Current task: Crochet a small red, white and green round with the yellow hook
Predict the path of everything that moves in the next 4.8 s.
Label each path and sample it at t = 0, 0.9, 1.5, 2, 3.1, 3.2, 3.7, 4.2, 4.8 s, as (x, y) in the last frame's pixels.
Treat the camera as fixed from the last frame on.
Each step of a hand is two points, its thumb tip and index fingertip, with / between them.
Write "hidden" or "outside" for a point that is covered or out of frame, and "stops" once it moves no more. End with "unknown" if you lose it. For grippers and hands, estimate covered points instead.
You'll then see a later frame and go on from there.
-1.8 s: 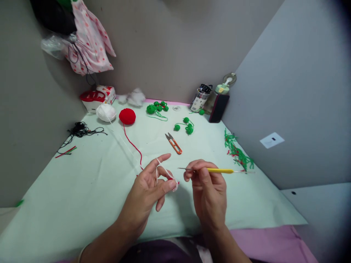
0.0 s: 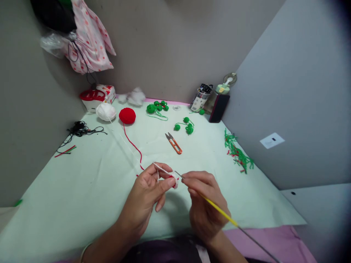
yellow crochet hook: (216, 207) (219, 186) (218, 186) (220, 190) (215, 196) (215, 194) (212, 179) (211, 178) (214, 178)
right hand: (189, 185)/(182, 181) (197, 178)/(188, 180) (196, 179)/(187, 182) (196, 181)/(186, 181) (187, 182)/(180, 181) (188, 180)/(181, 179) (189, 172)/(181, 176) (190, 173)/(183, 175) (194, 173)/(185, 176)

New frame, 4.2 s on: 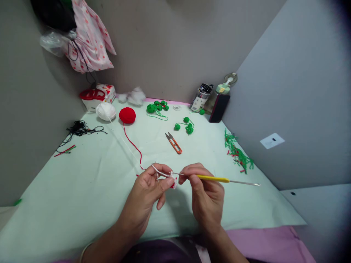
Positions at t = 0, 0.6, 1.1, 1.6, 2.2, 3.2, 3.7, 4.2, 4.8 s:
yellow crochet hook: (211, 178) (214, 178) (218, 182) stops
left hand: (178, 174)/(171, 173) (174, 171)/(170, 172) (173, 171)/(170, 171) (174, 174)/(168, 163) (175, 176)/(166, 158) (174, 172)/(171, 174) (176, 174)/(172, 177) stops
right hand: (190, 173)/(183, 175) (194, 173)/(185, 176) (197, 176)/(189, 177) stops

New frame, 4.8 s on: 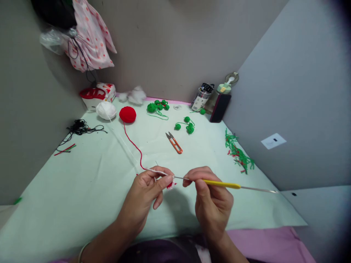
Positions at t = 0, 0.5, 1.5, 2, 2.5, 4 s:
yellow crochet hook: (219, 183) (209, 178) (205, 177) (212, 179) (203, 172) (203, 171)
small red and white crochet piece: (171, 182) (174, 183) (177, 183) (181, 174) (175, 175) (174, 174)
left hand: (177, 174)/(173, 178) (177, 175)/(172, 174) (133, 141)/(132, 148) (135, 157)/(146, 175) (177, 169)/(174, 156) (175, 170)/(170, 154)
right hand: (197, 177)/(189, 180) (190, 175)/(183, 178) (178, 177)/(183, 177) (184, 169)/(189, 171) (187, 169)/(180, 168) (186, 167)/(180, 168)

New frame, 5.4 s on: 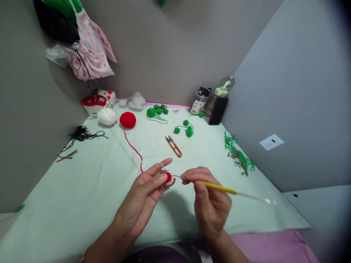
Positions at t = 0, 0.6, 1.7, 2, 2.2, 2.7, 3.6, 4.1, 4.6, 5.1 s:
yellow crochet hook: (216, 187) (214, 172) (161, 204) (143, 142) (149, 139) (152, 140) (165, 146) (165, 146) (163, 145) (181, 165)
small red and white crochet piece: (168, 178) (168, 176) (144, 168) (140, 147) (142, 147) (145, 150) (153, 156) (153, 156) (149, 155) (160, 169)
orange thread snips: (174, 147) (174, 147) (171, 143) (169, 142) (166, 146) (165, 151) (164, 153) (165, 153) (180, 145) (180, 138)
left hand: (171, 173)/(171, 159) (169, 170)/(171, 162) (151, 162)/(143, 169) (138, 139)/(135, 141) (141, 140)/(135, 141) (144, 142)/(141, 142) (154, 148)/(149, 149) (153, 146)/(150, 148) (150, 147)/(146, 149) (160, 158)/(156, 163)
right hand: (193, 178)/(182, 178) (192, 170)/(184, 172) (170, 148)/(171, 145) (175, 143)/(170, 147) (169, 144)/(160, 150) (165, 150)/(158, 153) (162, 154)/(156, 155) (163, 153)/(158, 156) (176, 149)/(174, 143) (163, 170)/(159, 161)

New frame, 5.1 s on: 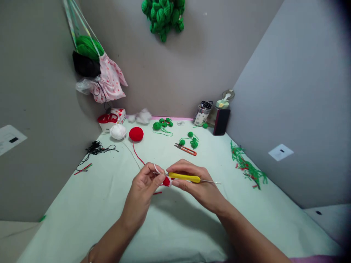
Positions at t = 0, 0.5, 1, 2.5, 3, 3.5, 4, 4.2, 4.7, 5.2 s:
yellow crochet hook: (185, 177) (192, 180) (202, 187) (200, 179) (209, 203) (203, 205) (207, 184) (200, 195) (199, 190) (208, 184)
small red and white crochet piece: (167, 181) (173, 186) (175, 187) (173, 194) (168, 192) (171, 190) (171, 192) (174, 192) (174, 192) (171, 191)
left hand: (166, 170)/(162, 176) (171, 182)/(167, 167) (175, 185)/(167, 164) (173, 187)/(172, 170) (169, 186)/(165, 169) (172, 185)/(167, 167) (170, 185)/(170, 170) stops
right hand: (169, 182)/(166, 174) (178, 178)/(174, 175) (176, 185)/(178, 186) (190, 180)/(183, 184) (188, 198)/(177, 196) (180, 196)/(172, 192) (190, 184)/(182, 189) (179, 190)/(171, 187) (181, 186)/(175, 186) (191, 184)/(181, 185)

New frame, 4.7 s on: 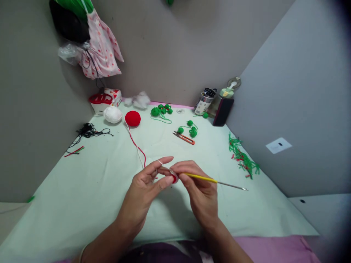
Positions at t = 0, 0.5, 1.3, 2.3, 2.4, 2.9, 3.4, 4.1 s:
yellow crochet hook: (201, 178) (211, 173) (189, 208) (205, 174) (203, 179) (200, 163) (203, 165) (206, 178)
small red and white crochet piece: (174, 178) (170, 178) hidden (174, 180) (174, 179) (169, 184) (172, 180) (174, 180)
left hand: (175, 172)/(172, 157) (172, 172)/(170, 158) (174, 172)/(173, 159) (175, 175)/(173, 159) (176, 175)/(174, 159) (172, 176)/(177, 164) (175, 175)/(173, 160) (177, 175)/(175, 159)
right hand: (181, 173)/(175, 173) (191, 172)/(181, 172) (178, 183)/(167, 178) (187, 172)/(179, 175) (182, 174)/(175, 175) (192, 164)/(187, 172) (192, 167)/(184, 173) (187, 174)/(179, 176)

